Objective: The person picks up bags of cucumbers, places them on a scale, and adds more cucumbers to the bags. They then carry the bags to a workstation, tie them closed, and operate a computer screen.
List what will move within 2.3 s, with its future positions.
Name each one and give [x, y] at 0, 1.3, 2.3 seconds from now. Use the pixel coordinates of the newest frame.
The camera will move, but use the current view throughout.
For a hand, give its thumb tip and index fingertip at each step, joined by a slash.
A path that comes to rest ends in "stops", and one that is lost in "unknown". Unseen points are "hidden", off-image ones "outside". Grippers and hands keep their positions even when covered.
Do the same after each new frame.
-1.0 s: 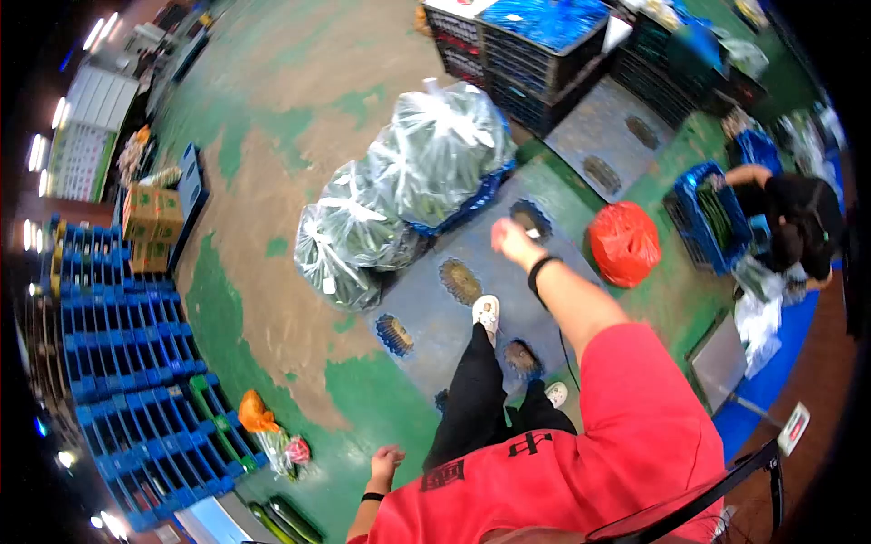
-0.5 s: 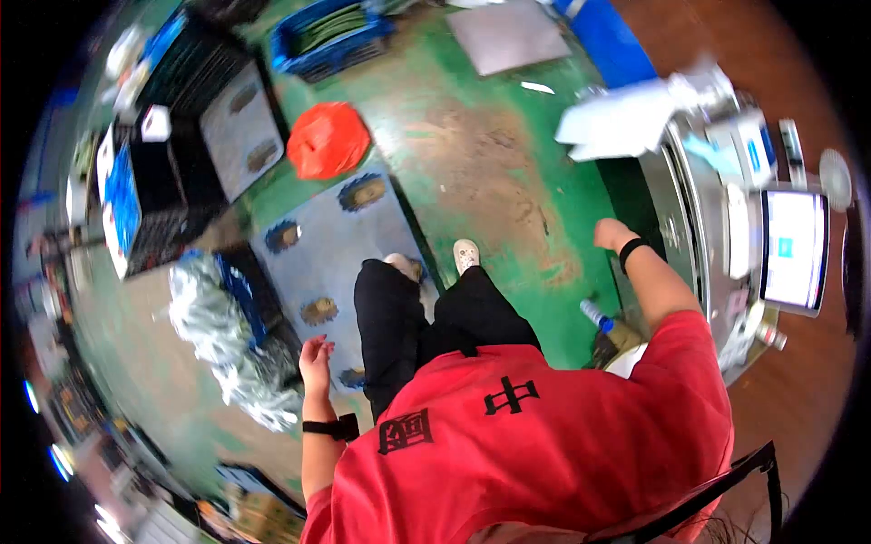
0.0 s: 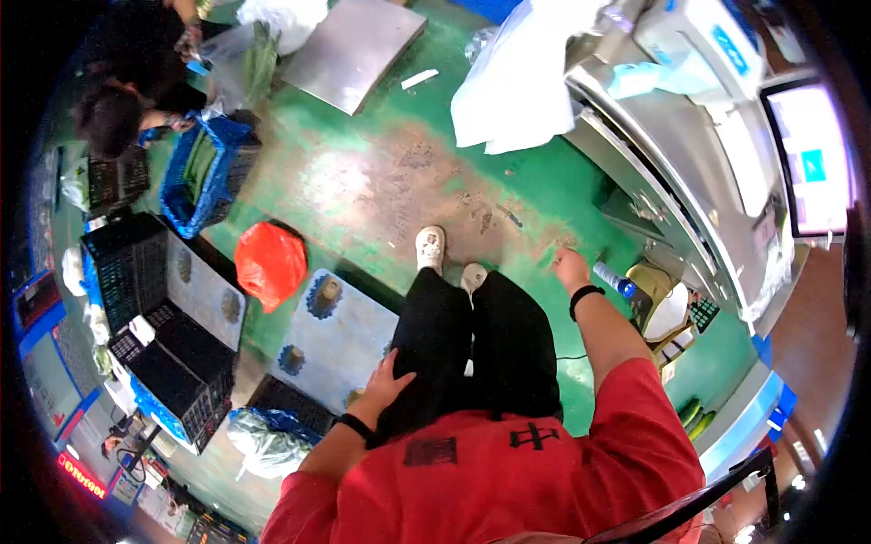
small dark knife: hidden [674, 181] [727, 107]
left hand: [411, 372]/[393, 350] [401, 336]/[397, 327] outside
right hand: [554, 260]/[557, 249] [650, 212]/[651, 218] [573, 82]/[574, 72]

